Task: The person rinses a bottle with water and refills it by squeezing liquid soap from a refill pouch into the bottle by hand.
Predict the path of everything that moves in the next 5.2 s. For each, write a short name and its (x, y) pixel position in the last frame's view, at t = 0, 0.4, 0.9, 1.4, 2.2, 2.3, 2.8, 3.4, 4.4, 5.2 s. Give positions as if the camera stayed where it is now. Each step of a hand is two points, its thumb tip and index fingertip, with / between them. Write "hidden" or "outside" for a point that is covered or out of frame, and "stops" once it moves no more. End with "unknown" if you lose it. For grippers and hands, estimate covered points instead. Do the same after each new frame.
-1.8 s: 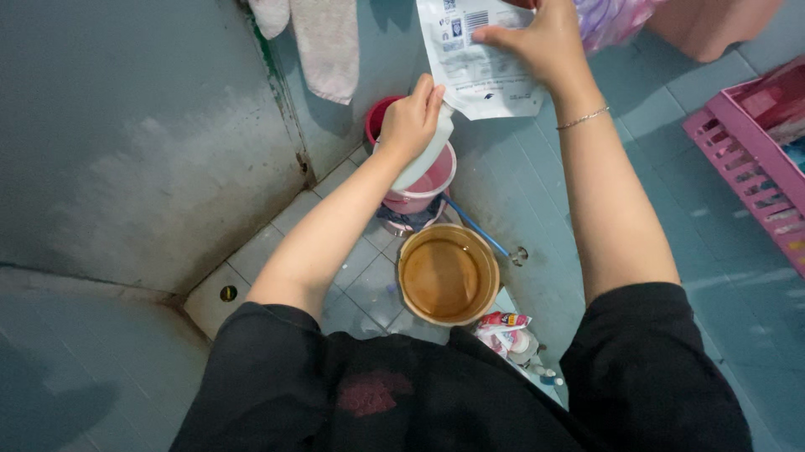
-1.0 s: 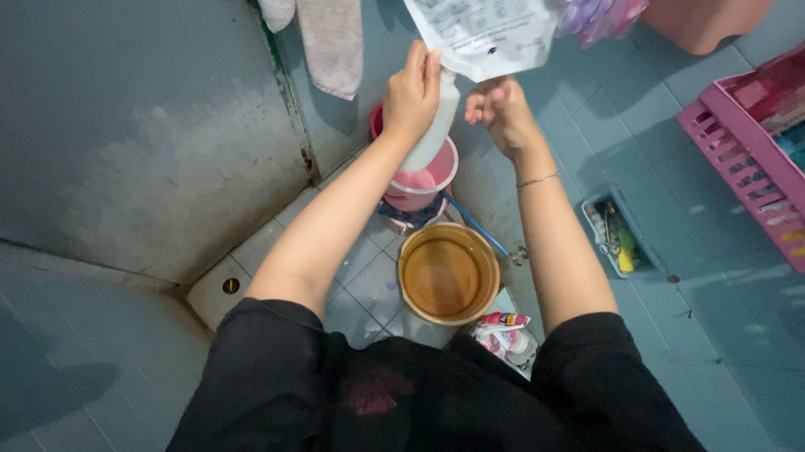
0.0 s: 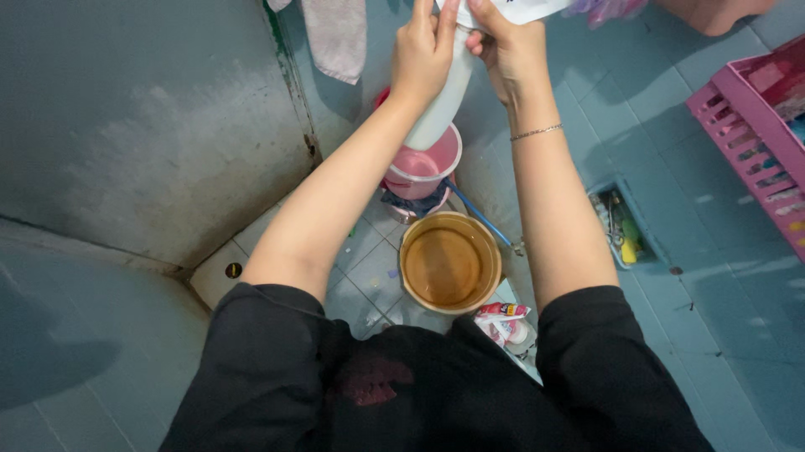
white Dove refill pouch: (513, 9) (517, 13) (502, 17) (480, 8) (406, 66) (389, 78) (279, 184) (228, 233) (283, 227) (356, 249)
translucent plastic bottle: (444, 98) (437, 97) (423, 96) (428, 76) (379, 120) (366, 128) hidden hidden hidden hidden
pink heart-shaped water dipper: hidden hidden hidden hidden hidden hidden (297, 248) (297, 248) (361, 221) (395, 230)
left hand: (453, 6)/(442, 0) (445, 9)/(436, 4) (428, 12)/(416, 12) (430, 1)/(425, 11) (382, 78)/(376, 88) (365, 94)/(357, 107) (294, 191)/(290, 174) (242, 229)/(236, 220) (273, 227)/(279, 217) (357, 245)/(358, 237)
right hand: (478, 1)/(476, 4) (471, 4)/(470, 6) (452, 18)/(452, 30) (414, 88)/(417, 50) (382, 128)/(390, 114) (370, 137)/(378, 122) (302, 199)/(306, 189) (256, 235)/(255, 214) (364, 246)/(367, 248) (394, 251)/(392, 250)

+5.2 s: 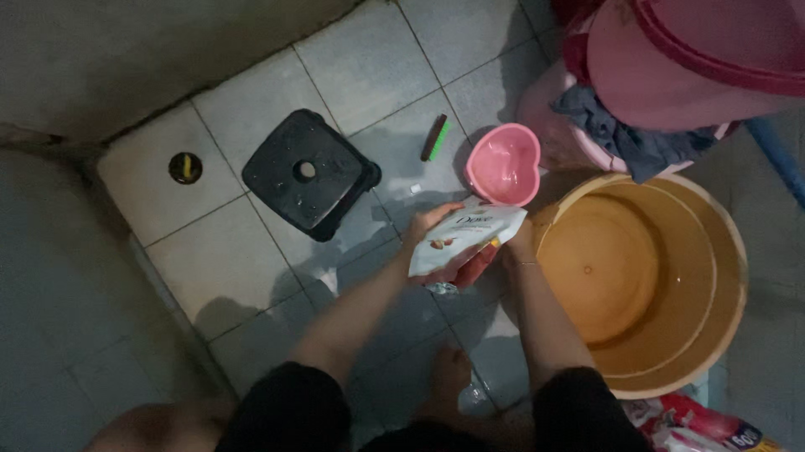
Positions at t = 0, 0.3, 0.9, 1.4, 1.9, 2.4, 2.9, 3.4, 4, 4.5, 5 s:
white Dove refill pouch: (463, 241) (473, 237) (488, 235) (499, 243) (505, 245) (502, 247) (500, 242) (498, 246) (496, 249) (490, 259) (486, 263)
pink heart-shaped water dipper: (504, 166) (501, 166) (503, 193) stops
left hand: (468, 236)/(470, 212) (469, 224)/(474, 203) (464, 221)/(463, 205) (483, 273)/(496, 268) (493, 282)/(499, 273) (488, 278)/(497, 278) (484, 275)/(491, 275) (483, 274)/(490, 269) (482, 269)/(484, 270) (479, 281)/(486, 279) (474, 279)/(479, 280)
right hand: (498, 213)/(491, 206) (501, 215)/(489, 208) (490, 237)/(490, 258) (499, 244)/(500, 254) (510, 288)/(506, 274) (503, 279)/(501, 268) (498, 273)/(500, 279) (497, 271)/(502, 276) (498, 269)/(506, 280) (492, 272)/(497, 278) (487, 279)/(491, 286)

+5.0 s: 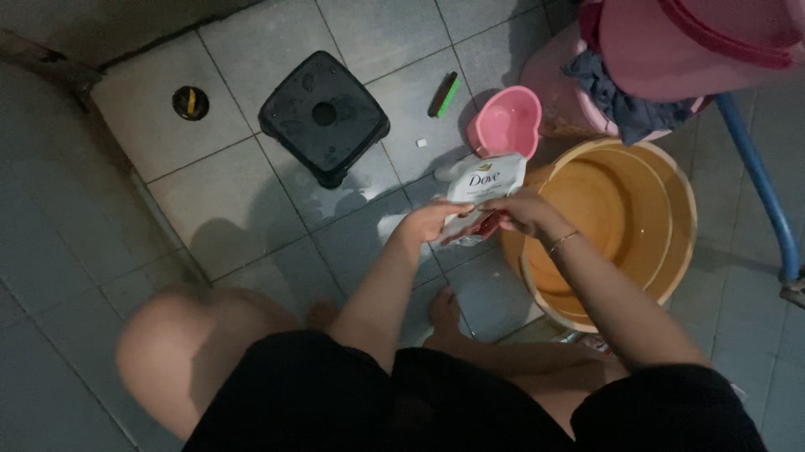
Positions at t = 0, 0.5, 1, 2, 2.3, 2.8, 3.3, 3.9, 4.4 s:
white Dove refill pouch: (483, 192) (483, 191) (479, 199) (473, 207) (470, 214) (470, 225) (462, 230) (447, 240) (446, 240)
left hand: (471, 207)/(474, 212) (471, 200)/(466, 212) (462, 201)/(469, 210) (459, 205)/(472, 213) (457, 206)/(466, 212) (454, 217)/(460, 226) (449, 224)/(453, 232) (442, 228)/(438, 235) (445, 229)/(440, 227)
right hand: (484, 204)/(487, 212) (487, 196)/(484, 202) (489, 192)/(492, 203) (488, 198)/(488, 194) (487, 197)/(484, 195) (487, 202)/(485, 202) (493, 207)/(491, 206) (477, 224)/(480, 231) (466, 227)/(464, 237)

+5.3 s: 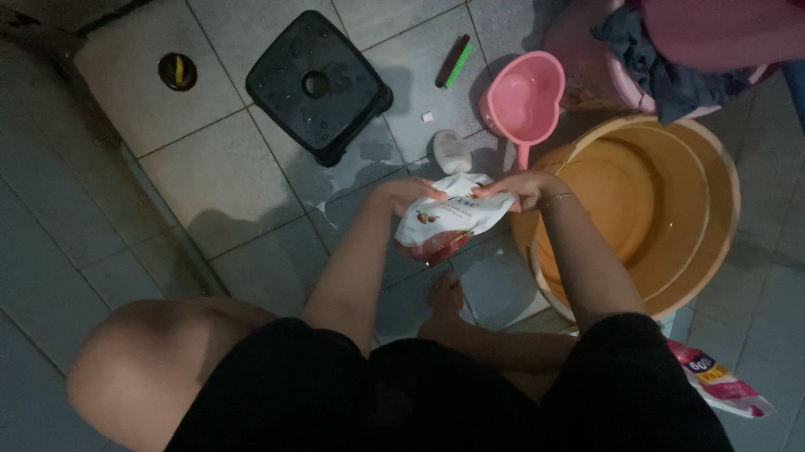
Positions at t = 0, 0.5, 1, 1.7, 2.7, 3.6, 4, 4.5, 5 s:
left hand: (447, 197)/(448, 200) (435, 197)/(441, 194) (454, 195)/(453, 199) (458, 190)/(453, 192) (461, 187)/(452, 185) (459, 181)/(445, 176) (459, 179)/(440, 170) (456, 175)/(445, 174) (457, 169)/(454, 173)
right hand: (479, 191)/(478, 203) (478, 190)/(482, 204) (477, 190)/(489, 203) (478, 191)/(478, 198) (468, 182)/(467, 195) (467, 183)/(478, 195) (465, 176)/(475, 193) (463, 172)/(466, 185) (463, 166)/(461, 177)

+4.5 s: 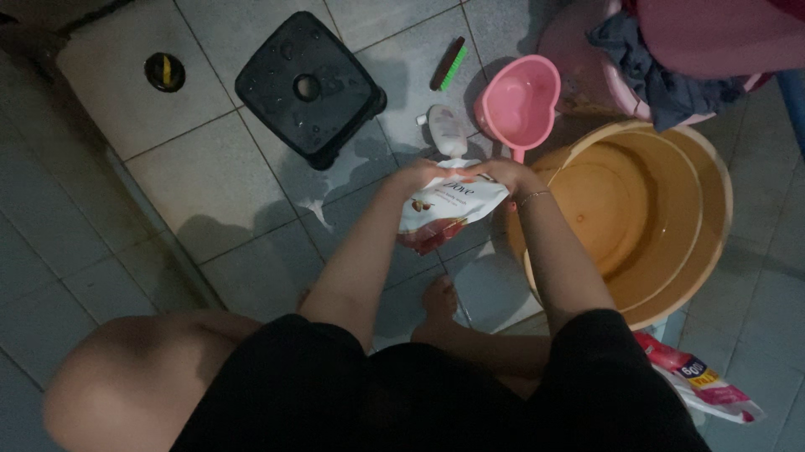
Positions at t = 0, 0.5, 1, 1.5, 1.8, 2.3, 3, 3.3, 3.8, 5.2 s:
white Dove refill pouch: (449, 205) (450, 202) (449, 204) (449, 205) (460, 207) (479, 222) (518, 214) (535, 215) (577, 224) (635, 196)
translucent plastic bottle: (447, 131) (447, 131) (447, 131) (447, 131) (447, 131) (473, 160) (452, 168) (446, 204) hidden (573, 226)
left hand: (454, 175)/(442, 174) (454, 169)/(451, 173) (459, 167)/(456, 169) (454, 166)/(445, 173) (455, 170)/(451, 172) (459, 163)/(478, 137) (481, 141)/(504, 120) (500, 145)/(510, 124) (529, 149)/(557, 121) (557, 141)/(576, 90)
right hand: (461, 172)/(464, 186) (461, 166)/(459, 177) (462, 166)/(458, 175) (462, 163)/(456, 172) (470, 166)/(468, 177) (477, 183)/(483, 190) (518, 171)/(510, 170) (526, 174)/(520, 158) (574, 162)/(553, 139) (627, 168)/(633, 135)

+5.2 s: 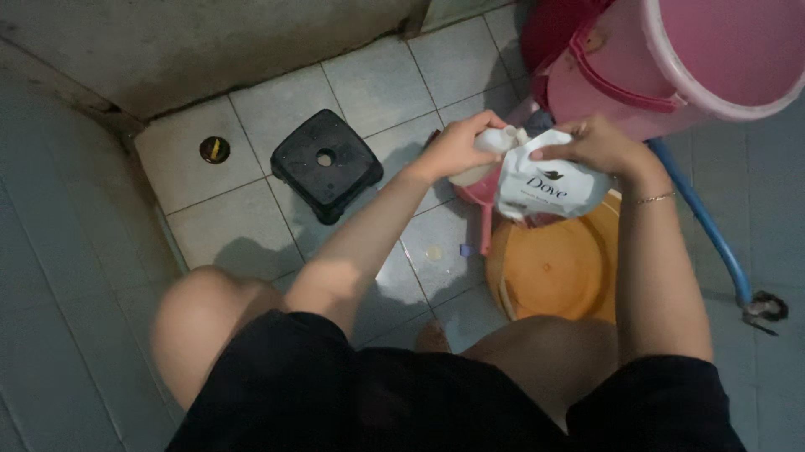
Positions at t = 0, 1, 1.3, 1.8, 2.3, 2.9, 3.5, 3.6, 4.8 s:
white Dove refill pouch: (548, 182) (535, 193) (520, 204) (519, 196) (558, 142) outside hidden hidden hidden
translucent plastic bottle: (488, 148) (469, 169) (457, 192) (450, 200) (442, 203) stops
left hand: (498, 158)/(502, 128) (474, 176)/(476, 153) (457, 195)/(461, 185) (447, 210)/(451, 191) (457, 155)/(455, 135) (741, 87)/(768, 2) outside unknown
right hand: (537, 162)/(539, 149) (549, 183)/(545, 178) (533, 200)/(534, 196) (532, 190)/(534, 183) (589, 141)/(587, 130) outside outside outside outside

